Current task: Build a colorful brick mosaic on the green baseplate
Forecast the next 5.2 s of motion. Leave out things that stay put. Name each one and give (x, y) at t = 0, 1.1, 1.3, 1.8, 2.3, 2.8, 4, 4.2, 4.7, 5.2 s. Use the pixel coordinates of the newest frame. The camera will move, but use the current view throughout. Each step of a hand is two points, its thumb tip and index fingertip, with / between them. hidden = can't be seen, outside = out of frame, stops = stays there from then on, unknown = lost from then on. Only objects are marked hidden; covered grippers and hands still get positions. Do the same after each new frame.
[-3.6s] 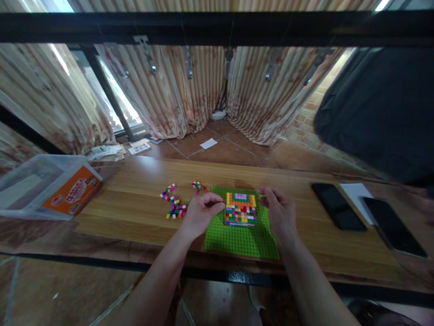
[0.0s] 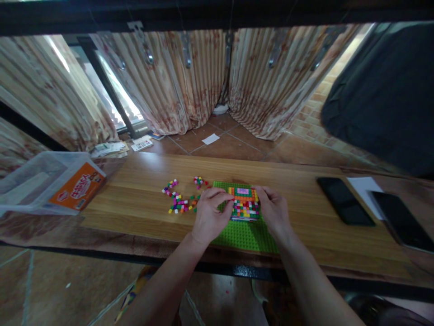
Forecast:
left hand: (230, 201)/(235, 200) (231, 206)/(237, 203) (232, 206)/(237, 203) (187, 199)/(195, 197) (192, 196)/(198, 195) (221, 199)/(227, 198) (236, 202)/(237, 202) (234, 199)/(237, 200) (233, 201)/(238, 203) (237, 203)/(240, 205)

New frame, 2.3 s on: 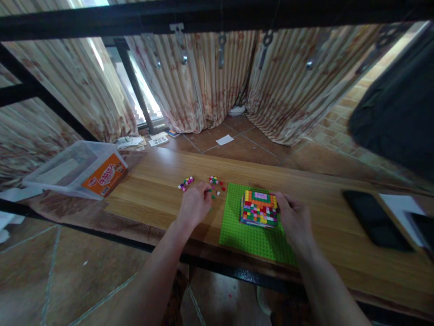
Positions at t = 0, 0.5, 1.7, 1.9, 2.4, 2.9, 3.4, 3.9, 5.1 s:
left hand: (207, 193)/(213, 194) (238, 200)/(244, 200) (253, 205)/(255, 205) (252, 202)/(255, 203) (250, 203)/(256, 207) (254, 206)/(257, 209) (253, 205)/(257, 208) (251, 206)/(257, 207) (215, 199)/(215, 198)

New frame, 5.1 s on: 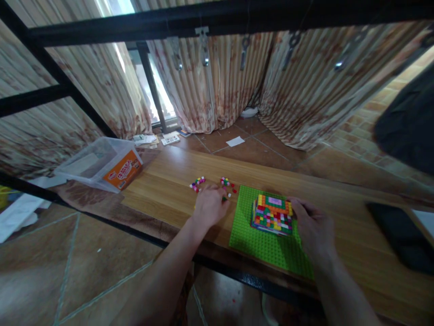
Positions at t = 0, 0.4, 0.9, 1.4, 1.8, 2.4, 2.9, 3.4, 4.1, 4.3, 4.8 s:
small green brick: hidden (235, 194) (270, 212) (277, 208) (269, 211) (268, 211) hidden hidden hidden hidden hidden
left hand: (226, 200)/(225, 200) (232, 196)/(236, 198) (276, 215)/(272, 208) (259, 197)/(258, 200) (259, 203)/(260, 205) (260, 205)/(260, 206) (262, 206)/(260, 206) (263, 205)/(259, 206) (212, 199)/(218, 200) (216, 201)/(219, 205) (228, 196)/(229, 196)
right hand: (292, 201)/(285, 200) (301, 197)/(295, 198) (273, 219)/(269, 210) (280, 211)/(276, 208) (271, 210)/(272, 208) (270, 211)/(270, 208) (269, 209)/(276, 199) (268, 209)/(275, 197) (289, 205)/(291, 201) stops

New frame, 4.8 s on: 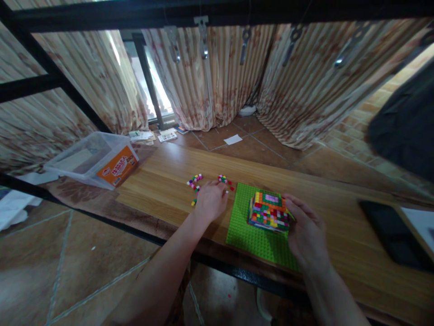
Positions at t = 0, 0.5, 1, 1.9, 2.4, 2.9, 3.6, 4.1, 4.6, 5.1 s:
small white brick: (226, 191) (244, 196) (271, 220) (270, 209) (264, 209) hidden hidden hidden hidden hidden
left hand: (225, 193)/(226, 194) (245, 196)/(241, 202) (277, 218)/(265, 223) (257, 202)/(254, 209) (255, 201)/(253, 210) (255, 201)/(254, 210) (255, 203)/(255, 210) (255, 205)/(255, 209) (223, 195)/(227, 198) (207, 198)/(210, 203)
right hand: (286, 202)/(289, 199) (294, 204)/(293, 202) (265, 225)/(261, 217) (269, 208)/(270, 207) (268, 208)/(270, 201) unknown

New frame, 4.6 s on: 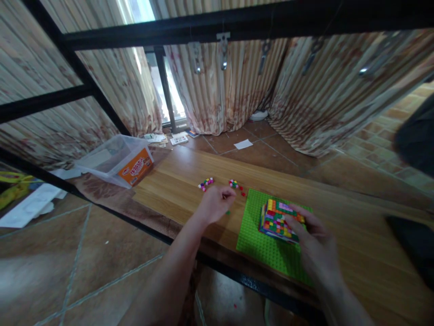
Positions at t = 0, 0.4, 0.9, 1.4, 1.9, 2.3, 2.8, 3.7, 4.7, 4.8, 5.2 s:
small white brick: hidden (200, 186) (200, 186) (197, 185) (204, 182) (274, 231) (297, 217) (288, 217) hidden hidden hidden
left hand: (234, 200)/(239, 203) (218, 201)/(220, 206) (219, 195)/(222, 197) (192, 187)/(195, 184) (207, 184)/(206, 187) (281, 233)/(272, 235) (266, 204)/(262, 210) (284, 214)/(272, 196) (275, 205)/(275, 198) (269, 201)/(272, 197) (266, 202)/(269, 200)
right hand: (286, 213)/(288, 206) (293, 210)/(290, 208) (294, 212)/(290, 208) (295, 212)/(291, 208) (299, 211)/(297, 207) (275, 236)/(270, 225) (297, 220)/(297, 218) (287, 217)/(289, 215) (294, 215)/(296, 212) (298, 213)/(296, 211) (287, 211)/(288, 206)

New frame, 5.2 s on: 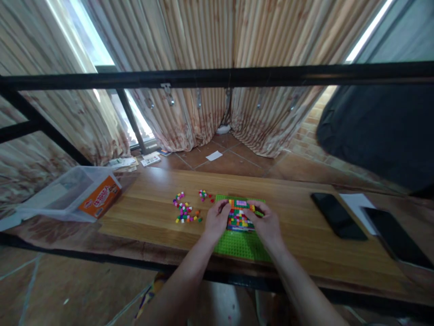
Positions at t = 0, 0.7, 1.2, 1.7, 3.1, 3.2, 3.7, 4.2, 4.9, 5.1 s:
left hand: (229, 204)/(232, 202) (199, 250)/(198, 244) (202, 277)/(202, 265) (248, 229)/(240, 206) (162, 210)/(163, 205) stops
right hand: (243, 207)/(246, 204) (290, 228)/(284, 228) (312, 273)/(299, 260) (317, 276)/(304, 264) (185, 222)/(181, 219) (186, 222)/(181, 218) (198, 223)/(193, 222) (186, 219)/(184, 217) (219, 223)/(216, 217) (257, 222)/(256, 221)

